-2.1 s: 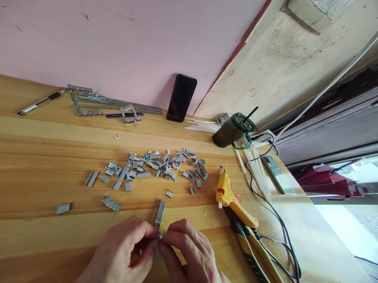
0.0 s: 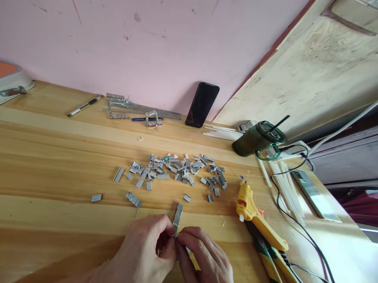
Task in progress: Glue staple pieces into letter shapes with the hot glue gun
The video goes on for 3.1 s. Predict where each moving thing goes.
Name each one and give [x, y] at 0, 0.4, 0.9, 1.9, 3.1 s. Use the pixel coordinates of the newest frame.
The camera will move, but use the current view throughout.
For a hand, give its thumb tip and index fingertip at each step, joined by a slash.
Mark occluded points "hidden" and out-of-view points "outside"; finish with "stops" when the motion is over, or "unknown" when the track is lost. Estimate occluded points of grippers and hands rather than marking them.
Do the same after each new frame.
small folded staple piece: [176, 236] [178, 234] [179, 235] [197, 246] hidden
left hand: [164, 237]/[170, 245] [170, 234]/[174, 246] [169, 237]/[175, 246] [183, 239]/[177, 261] unknown
right hand: [182, 241]/[174, 242] [183, 239]/[178, 241] [181, 239]/[179, 243] [209, 250]/[208, 257] [219, 262]/[215, 260]

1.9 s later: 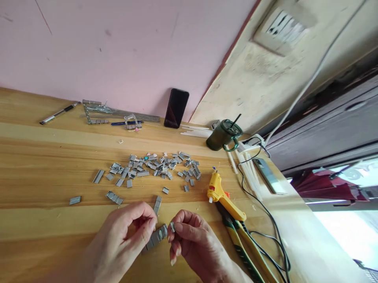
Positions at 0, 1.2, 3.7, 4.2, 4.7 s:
small folded staple piece: [172, 227] hidden [186, 213] stops
right hand: [177, 224]/[178, 231] [190, 237]/[188, 238] unknown

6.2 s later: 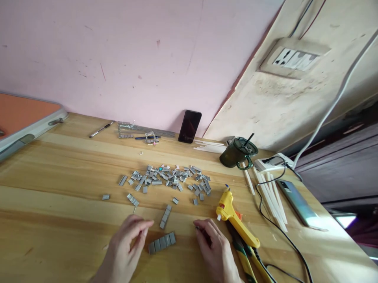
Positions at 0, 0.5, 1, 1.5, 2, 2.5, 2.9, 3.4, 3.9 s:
left hand: [148, 232]/[154, 228] [108, 242]/[105, 251] [133, 222]/[132, 232] [156, 205]/[157, 211] [157, 209]/[161, 215] [162, 209]/[162, 215] [162, 211]/[165, 211] stops
right hand: [197, 230]/[191, 229] [196, 232]/[192, 218] [195, 235]/[189, 225] [185, 218]/[182, 209] [191, 201]/[187, 198] [185, 190]/[183, 190] [181, 190]/[178, 188] [185, 195]/[182, 192] [184, 191]/[182, 191]

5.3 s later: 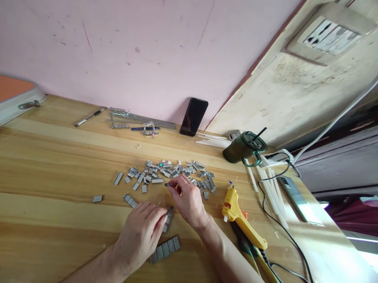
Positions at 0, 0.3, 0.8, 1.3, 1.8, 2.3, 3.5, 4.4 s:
small gray staple block: [168, 185] [163, 201] [167, 208] [166, 205] [184, 187] [190, 197] hidden hidden
small gray staple block: [201, 199] [201, 199] [201, 199] [201, 199] [201, 199] [201, 200] [173, 227] [172, 225]
left hand: [162, 213]/[168, 216] [159, 207]/[160, 204] [159, 213]/[164, 207] [162, 211]/[166, 205] [165, 219]/[171, 223] [165, 218]/[170, 221] [173, 227]/[173, 228] [170, 229]/[167, 234]
right hand: [171, 187]/[167, 188] [168, 204]/[164, 208] [164, 210]/[167, 209] [171, 206]/[171, 207] [183, 190]/[180, 186] [205, 205]/[203, 208] [180, 223]/[173, 233] [174, 227]/[175, 228]

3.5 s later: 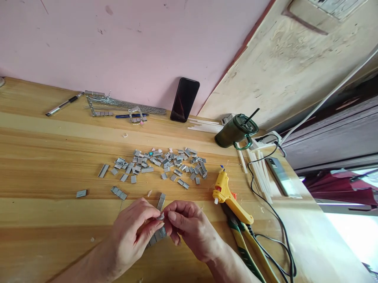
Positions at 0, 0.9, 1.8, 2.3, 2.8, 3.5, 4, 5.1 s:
small gray staple block: [162, 216] [161, 214] [184, 198] hidden hidden hidden hidden hidden
left hand: [162, 217]/[163, 217] [160, 218]/[158, 222] [160, 216]/[159, 226] [161, 214]/[161, 221] stops
right hand: [169, 212]/[164, 221] [163, 216]/[166, 215] [185, 199]/[182, 203] [199, 169]/[193, 169] [189, 160]/[185, 159] [183, 167]/[178, 166] [187, 158]/[187, 161] [187, 168]/[181, 168]

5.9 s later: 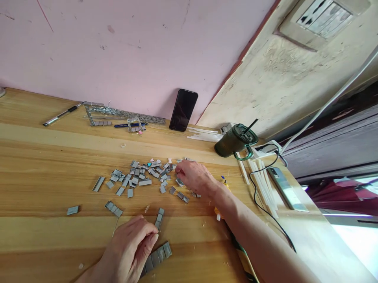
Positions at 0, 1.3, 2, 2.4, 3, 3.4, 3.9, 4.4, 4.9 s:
short strip of joined staple blocks: [113, 208] [113, 208] [113, 208] [113, 208] [113, 208] [113, 208] [113, 208] [115, 209] [104, 209]
tiny silver staple piece: hidden hidden [164, 179] [150, 213] [154, 225] [156, 234] [159, 245] [172, 206] [173, 204]
left hand: [155, 232]/[155, 240] [137, 218]/[137, 231] [146, 222]/[141, 243] [145, 219]/[150, 214] [158, 244]/[165, 247] [158, 251]/[165, 258] [159, 241]/[163, 242] [106, 202]/[108, 207] [104, 194]/[103, 197]
right hand: [180, 176]/[175, 179] [179, 179]/[177, 181] [168, 179]/[163, 181] [152, 215]/[153, 213] [178, 185]/[171, 180] [157, 243]/[168, 256] [162, 240]/[164, 247] [176, 208]/[170, 210] [177, 208]/[173, 201]

